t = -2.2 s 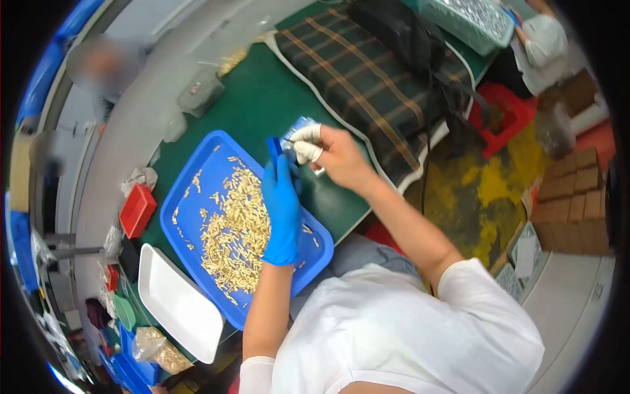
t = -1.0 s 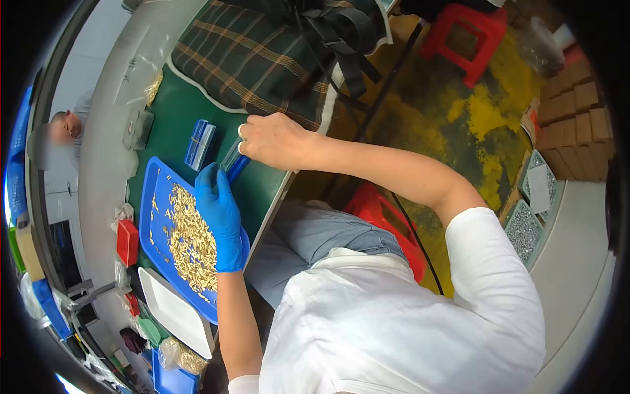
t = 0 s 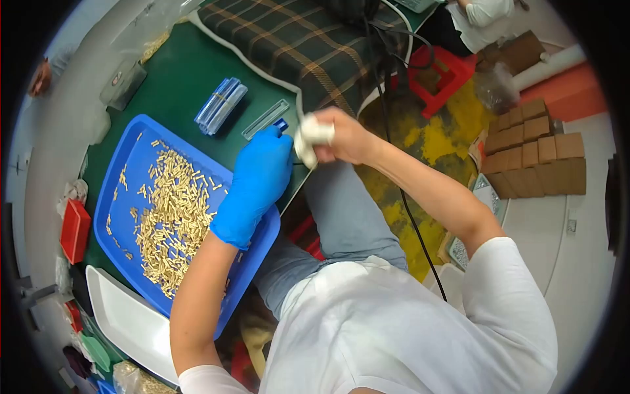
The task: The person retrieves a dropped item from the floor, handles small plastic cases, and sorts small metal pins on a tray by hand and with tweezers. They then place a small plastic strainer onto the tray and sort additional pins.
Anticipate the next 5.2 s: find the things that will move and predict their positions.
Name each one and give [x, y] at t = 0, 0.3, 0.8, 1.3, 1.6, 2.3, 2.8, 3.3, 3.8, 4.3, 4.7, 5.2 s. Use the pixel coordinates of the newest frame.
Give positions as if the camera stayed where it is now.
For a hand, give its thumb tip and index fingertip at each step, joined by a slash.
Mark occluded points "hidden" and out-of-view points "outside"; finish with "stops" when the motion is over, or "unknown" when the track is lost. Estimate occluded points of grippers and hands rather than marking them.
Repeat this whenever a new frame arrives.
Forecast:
blue plastic case base: [277, 127] [260, 130] stops
thin dark metal tool: hidden hidden hidden hidden hidden hidden hidden hidden hidden [180, 263] [176, 315] [215, 338]
left hand: [285, 155]/[283, 152] [287, 163]/[283, 157] [279, 159]/[279, 146] [305, 100]/[296, 89] [282, 107]/[271, 100] [233, 134]/[216, 133] [206, 176]/[183, 182] [288, 120]/[282, 101] [254, 273]/[241, 251] [182, 283]/[172, 272] [186, 328]/[173, 321] [220, 352]/[208, 349]
right hand: [304, 140]/[303, 153] [346, 217]/[350, 216] [334, 195]/[333, 197] [344, 162]/[342, 163] [317, 195]/[315, 195] [310, 195]/[310, 196] [306, 206]/[308, 209] [292, 201]/[287, 199] [285, 254]/[269, 250] [186, 263]/[176, 248] [180, 314]/[168, 303] [224, 340]/[213, 333]

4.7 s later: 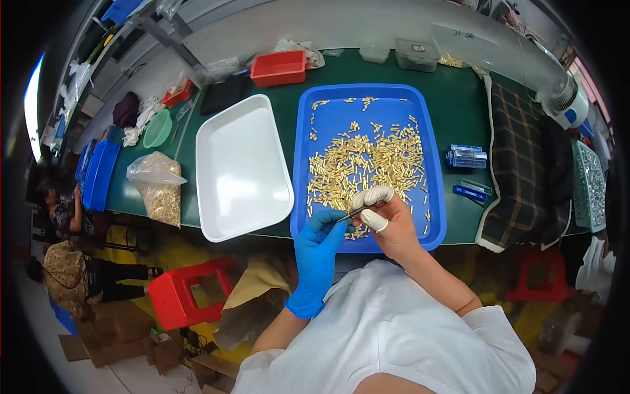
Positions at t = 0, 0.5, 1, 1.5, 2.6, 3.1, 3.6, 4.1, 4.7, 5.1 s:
thin dark metal tool: [356, 212] [360, 254] [354, 273] [386, 265] [384, 188] [382, 189] [383, 191] [372, 195] [378, 195] [380, 197]
left hand: [343, 225]/[342, 211] [339, 263]/[338, 252] [326, 282]/[329, 271] [337, 263]/[340, 253] [348, 197]/[352, 186] [354, 197]/[354, 179] [354, 203]/[355, 181] [357, 203]/[359, 181] [361, 203]/[365, 180] [364, 201]/[369, 181]
right hand: [364, 216]/[369, 202] [365, 261]/[370, 250] [361, 278]/[366, 267] [378, 271]/[373, 261] [388, 191]/[387, 183] [387, 195]/[386, 185] [385, 195]/[387, 187] [379, 199]/[385, 196] stops

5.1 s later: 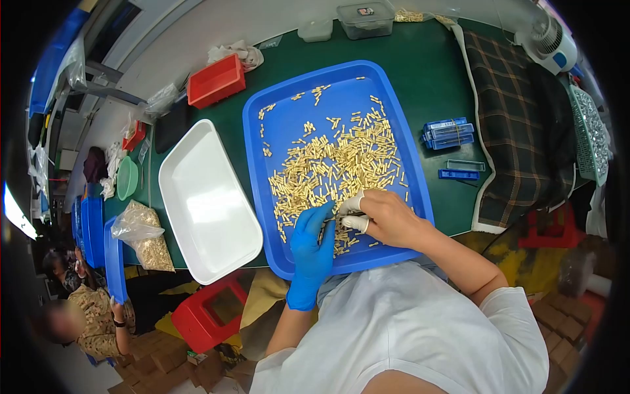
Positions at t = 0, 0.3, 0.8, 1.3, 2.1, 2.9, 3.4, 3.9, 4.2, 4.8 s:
thin dark metal tool: [348, 216] [352, 213] [360, 209] [352, 214] [372, 198] [374, 200] [366, 218] [369, 213] [394, 202] [434, 183]
left hand: [332, 223]/[331, 202] [330, 225]/[329, 203] [323, 226]/[315, 199] [330, 225]/[323, 201] [325, 230]/[315, 203] [322, 222]/[321, 200] [341, 223]/[338, 198] [344, 222]/[332, 193] [326, 214]/[312, 188] [377, 217]/[382, 197]
right hand: [349, 222]/[352, 214] [353, 218]/[356, 210] [353, 218]/[353, 207] [353, 221]/[351, 211] [358, 203]/[359, 196] [359, 206]/[358, 198] [353, 230]/[347, 222] [353, 225]/[349, 216] [362, 209]/[354, 198] [466, 179]/[465, 169]

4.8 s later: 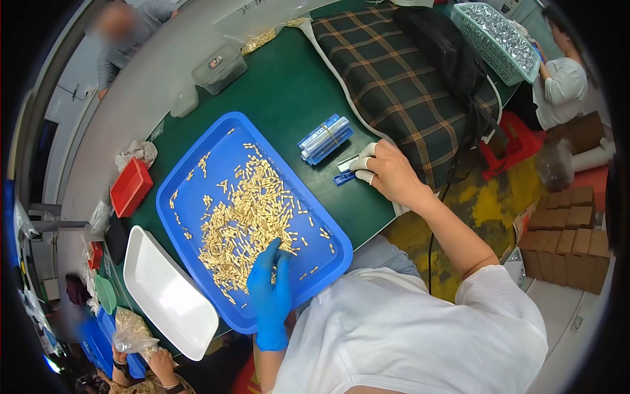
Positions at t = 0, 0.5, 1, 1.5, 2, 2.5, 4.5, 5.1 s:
thin dark metal tool: [321, 201] [347, 171] hidden hidden hidden hidden hidden hidden
thin dark metal rod: [362, 180] [362, 180] [362, 180] [362, 180] [362, 180] [370, 204] hidden hidden
left hand: [280, 259]/[277, 239] [335, 189]/[333, 172] [334, 190]/[339, 181] [338, 188]/[338, 180] [337, 188]/[335, 182] [336, 190]/[332, 185] [344, 180]/[342, 174] [325, 171]/[327, 164]
right hand: [362, 174]/[354, 165] [366, 168]/[356, 160] [376, 173]/[370, 163] [375, 177]/[371, 167] [379, 175]/[371, 169] [378, 203]/[378, 193] [377, 178]/[370, 167] [380, 183]/[369, 171]

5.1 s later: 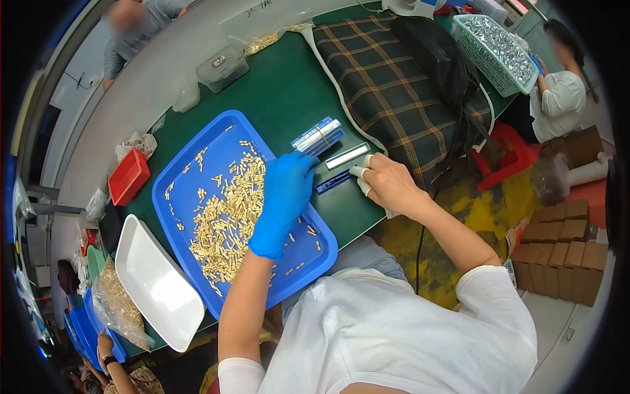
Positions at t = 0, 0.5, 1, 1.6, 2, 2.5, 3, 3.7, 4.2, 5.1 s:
clear plastic case lid: [348, 156] [348, 156] [348, 156] [348, 156] [348, 156] [348, 156] [342, 159] [340, 154] [329, 186] [330, 187]
left hand: [315, 170]/[317, 164] [317, 185]/[315, 182] [323, 183]/[318, 182] [323, 185]/[320, 182] [322, 185]/[321, 180] [323, 183]/[327, 174] [322, 185]/[323, 180] [320, 193]/[320, 177] [305, 195]/[304, 176] [317, 186]/[317, 184]
right hand: [367, 184]/[357, 172] [365, 183]/[356, 170] [364, 183]/[357, 171] [363, 181]/[357, 170] [363, 182]/[356, 170] [365, 182]/[359, 172] [355, 179]/[346, 172] [363, 158]/[353, 149] [342, 194]/[329, 177] [339, 191]/[328, 178]

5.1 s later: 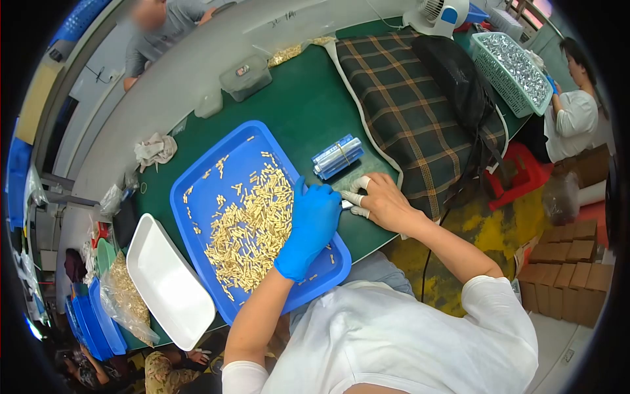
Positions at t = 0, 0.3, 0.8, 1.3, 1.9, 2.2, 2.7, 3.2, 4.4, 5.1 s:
blue plastic case base: [348, 205] [350, 201] [352, 196] hidden hidden hidden hidden hidden [361, 193] [361, 193]
clear plastic case lid: [348, 203] [350, 200] [351, 195] hidden hidden hidden hidden hidden [361, 192] [361, 192]
rubber-banded bundle of blue cases: [338, 158] [338, 155] [337, 146] [306, 196] [308, 200] [309, 199] [309, 200] [310, 203] [333, 152] [329, 158]
blue plastic case with clear cover: hidden hidden hidden hidden hidden hidden hidden hidden [362, 147] [343, 172]
left hand: [335, 202]/[335, 200] [333, 166]/[323, 144] [341, 165]/[319, 139] [318, 212]/[285, 179] [312, 224]/[281, 188] [312, 225]/[282, 189] [311, 224]/[282, 188] [315, 224]/[276, 187] [330, 177]/[320, 144] [334, 197]/[319, 164]
right hand: [356, 208]/[346, 194] [362, 206]/[352, 193] [366, 199]/[357, 185] [326, 201]/[320, 173] [325, 199]/[318, 176] [327, 201]/[319, 177] [327, 201]/[321, 177] [333, 194]/[328, 178] [395, 121]/[389, 119] [371, 143]/[366, 140]

